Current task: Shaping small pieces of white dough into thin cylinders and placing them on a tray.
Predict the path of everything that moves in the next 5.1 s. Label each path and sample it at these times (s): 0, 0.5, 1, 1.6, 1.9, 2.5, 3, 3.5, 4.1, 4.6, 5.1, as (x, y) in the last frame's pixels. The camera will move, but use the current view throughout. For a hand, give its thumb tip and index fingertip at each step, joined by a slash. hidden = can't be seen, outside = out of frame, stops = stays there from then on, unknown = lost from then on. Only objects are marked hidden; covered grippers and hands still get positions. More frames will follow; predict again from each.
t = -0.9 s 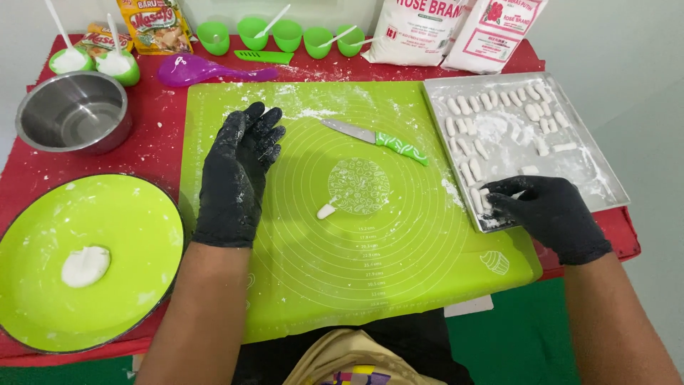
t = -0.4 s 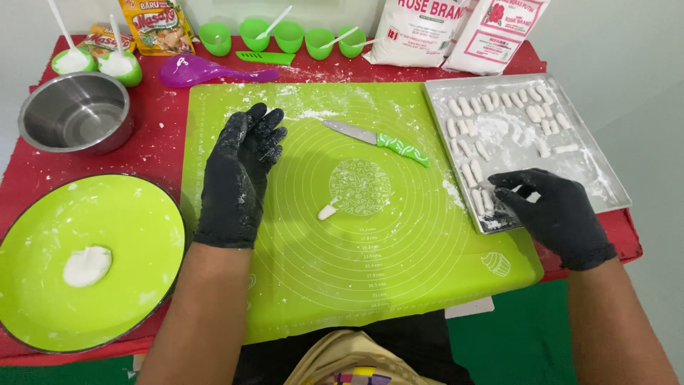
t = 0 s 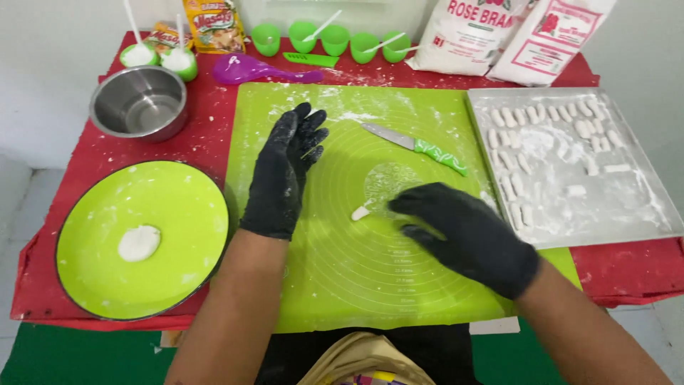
small white dough cylinder: (360, 213) (354, 213) (353, 212) (369, 206) (495, 170) (546, 184) (536, 182) stops
left hand: (288, 119)/(307, 106) (295, 118)/(310, 103) (295, 116)/(310, 102) (296, 117)/(311, 104) (292, 119)/(310, 105) (290, 118)/(308, 107) (289, 118)/(308, 106) (289, 120)/(309, 107) (274, 113)/(308, 103) (254, 113)/(296, 93) (236, 140)/(253, 104)
right hand: (408, 224)/(394, 201) (350, 219)/(344, 206) (348, 222)/(344, 211) (363, 214)/(364, 201) (487, 183)/(485, 164) (546, 187)/(542, 177) (538, 183)/(534, 174) (535, 182)/(542, 176) (559, 166)/(555, 159) (402, 193)/(399, 142) (245, 103)/(257, 62)

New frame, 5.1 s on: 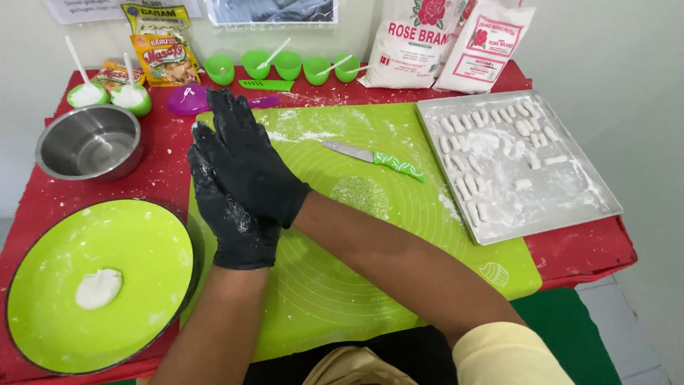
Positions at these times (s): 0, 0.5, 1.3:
left hand: (198, 172)/(212, 136) (201, 167)/(204, 139) (196, 151)/(219, 184)
right hand: (202, 137)/(212, 96) (204, 221)/(203, 181) (270, 145)/(305, 178)

